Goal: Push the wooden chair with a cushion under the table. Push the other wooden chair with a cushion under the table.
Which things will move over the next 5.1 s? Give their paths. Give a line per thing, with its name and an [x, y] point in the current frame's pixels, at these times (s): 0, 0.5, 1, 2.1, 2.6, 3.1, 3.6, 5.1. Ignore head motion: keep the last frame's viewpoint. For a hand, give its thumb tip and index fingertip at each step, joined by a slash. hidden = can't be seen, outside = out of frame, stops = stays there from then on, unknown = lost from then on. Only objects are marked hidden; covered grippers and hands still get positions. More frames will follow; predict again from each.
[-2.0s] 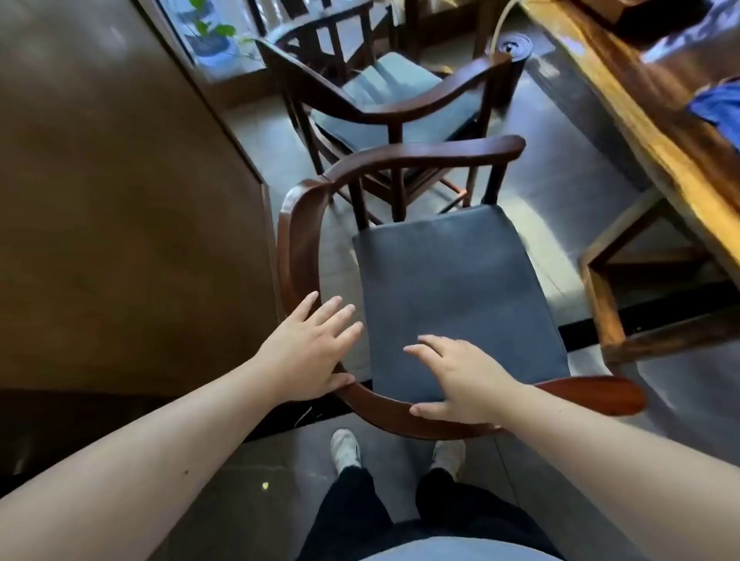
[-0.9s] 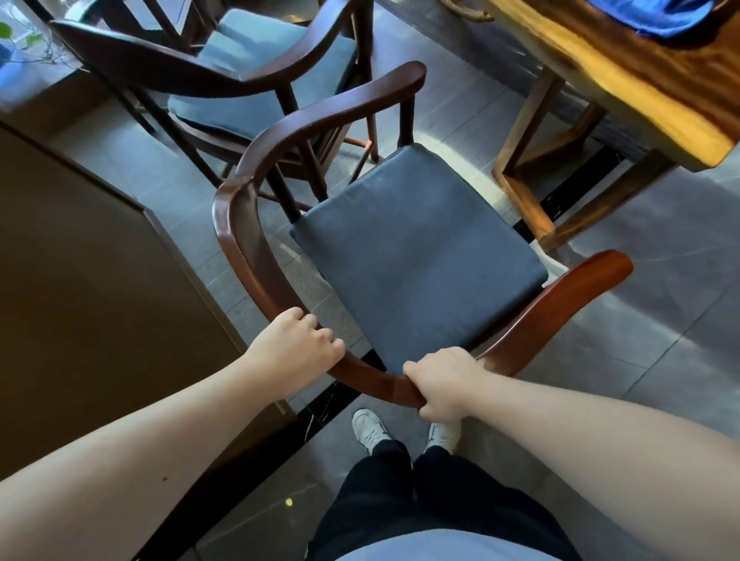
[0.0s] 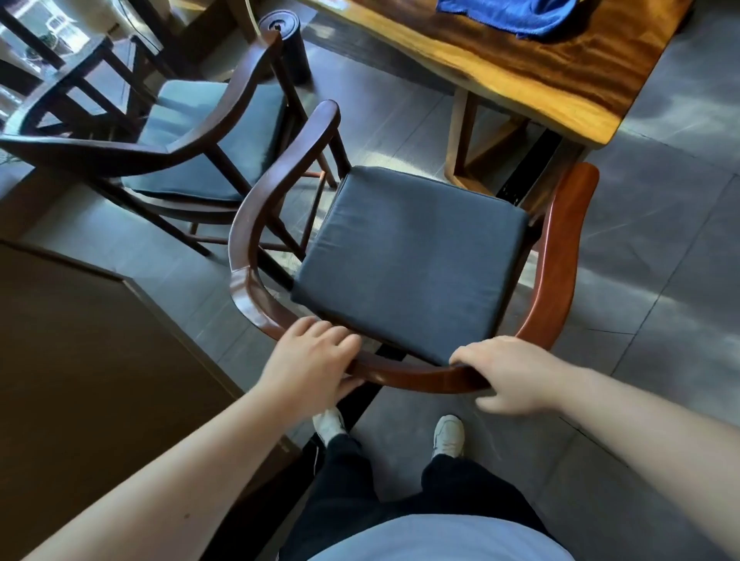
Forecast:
wooden armchair with dark blue cushion: [407, 268] [362, 253] [355, 233] [365, 199] [391, 201] [389, 190] [385, 186] [259, 102]
left hand: [362, 380]/[356, 349] [268, 333]/[283, 301] [259, 294]/[271, 285] [279, 267]/[274, 251] [327, 263]/[322, 246] [307, 233]/[307, 218] [286, 231]/[303, 194] [62, 165]/[68, 132]
right hand: [478, 396]/[455, 367] [359, 377]/[360, 348] [331, 345]/[340, 332] [363, 309]/[369, 292] [417, 307]/[412, 298] [384, 281]/[382, 269] [353, 272]/[365, 240] [157, 167]/[143, 148]

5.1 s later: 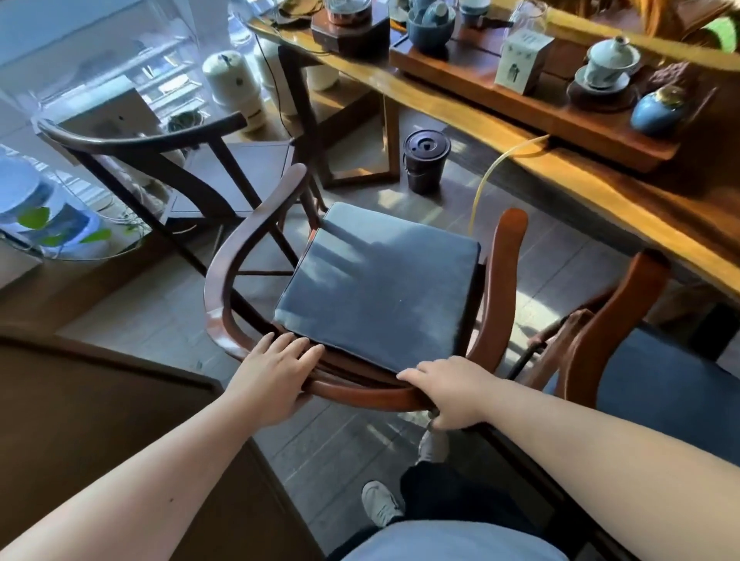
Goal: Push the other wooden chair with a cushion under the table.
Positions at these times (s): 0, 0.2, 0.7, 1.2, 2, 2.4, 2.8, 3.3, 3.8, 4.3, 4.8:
wooden armchair with light blue cushion: [379, 289] [380, 286] [375, 279] [394, 283] [409, 273] [395, 261] [393, 253] [408, 244] [433, 256] [434, 259] [327, 168]
left hand: [312, 399]/[321, 346] [314, 394]/[322, 372] [312, 376]/[312, 366] [318, 367]/[319, 358] [299, 339]/[324, 320] [283, 317]/[285, 306] [279, 283]/[282, 275] [287, 253]/[289, 245] [323, 280]/[328, 263] [320, 287]/[327, 272] [302, 263]/[323, 229]
right hand: [430, 419]/[401, 374] [436, 413]/[432, 398] [438, 398]/[436, 390] [432, 414]/[433, 407] [374, 392]/[372, 359] [345, 389]/[353, 361] [330, 344]/[341, 330] [332, 308]/[348, 300] [381, 328]/[394, 315] [377, 336]/[392, 330] [325, 292]/[352, 252]

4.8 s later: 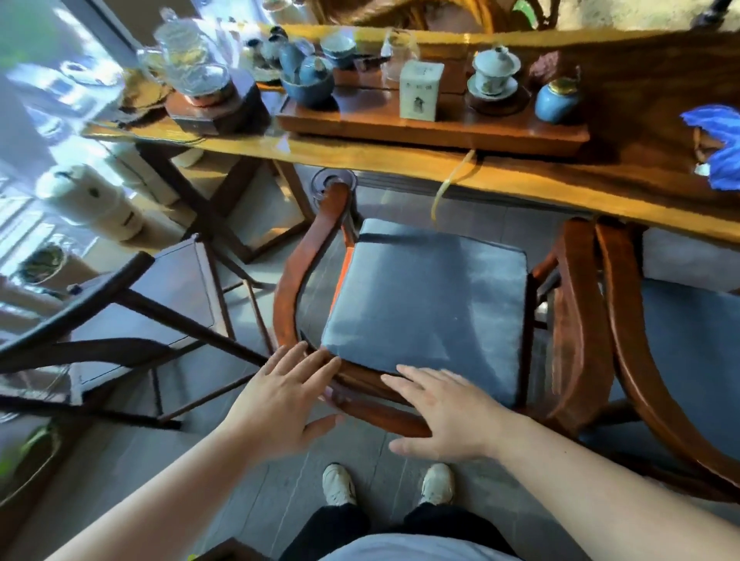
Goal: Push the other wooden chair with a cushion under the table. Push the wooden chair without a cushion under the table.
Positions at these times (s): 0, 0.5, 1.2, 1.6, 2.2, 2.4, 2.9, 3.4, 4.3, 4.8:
wooden chair without a cushion: [145, 315] [145, 315] [145, 315] [145, 315] [144, 313] [142, 315] [126, 317] [128, 316] [149, 303] [163, 286]
left hand: [339, 418]/[336, 359] [142, 403]/[129, 355] [13, 379]/outside [3, 366]/outside outside outside outside outside outside [10, 316]/[21, 316]
right hand: [388, 441]/[382, 368] [238, 408]/[215, 345] [84, 352]/[54, 311] [62, 337]/[31, 309] [64, 338]/[67, 322] [64, 340]/[65, 325] [57, 342]/[70, 338] [60, 354]/[66, 355] [59, 381]/[66, 373] [81, 357]/[100, 344]

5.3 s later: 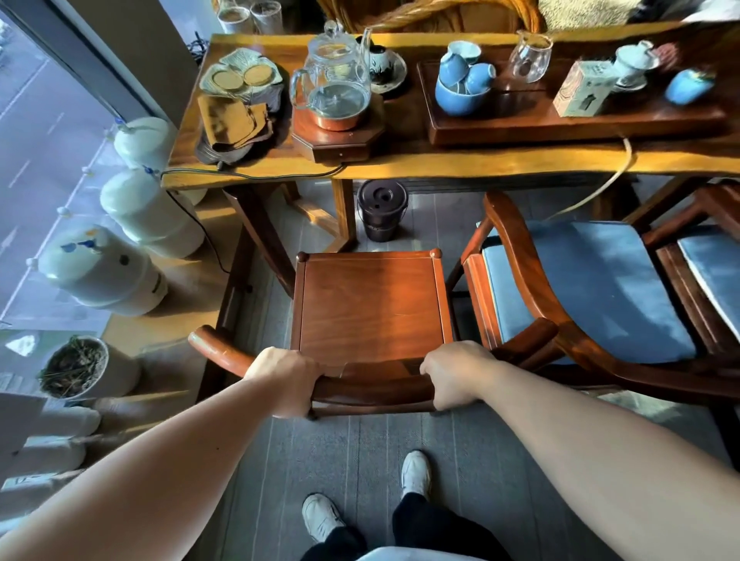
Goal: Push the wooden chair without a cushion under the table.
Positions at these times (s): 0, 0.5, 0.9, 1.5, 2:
wooden chair without a cushion: [370, 318] [382, 310] [391, 309] [401, 312] [382, 308]
left hand: [304, 393]/[309, 386] [314, 386]/[314, 375] [323, 379]/[328, 374] [348, 396]/[349, 347] [344, 379]/[352, 323]
right hand: [451, 397]/[441, 386] [454, 394]/[446, 386] [469, 394]/[458, 384] [452, 394]/[432, 358] [412, 382]/[402, 320]

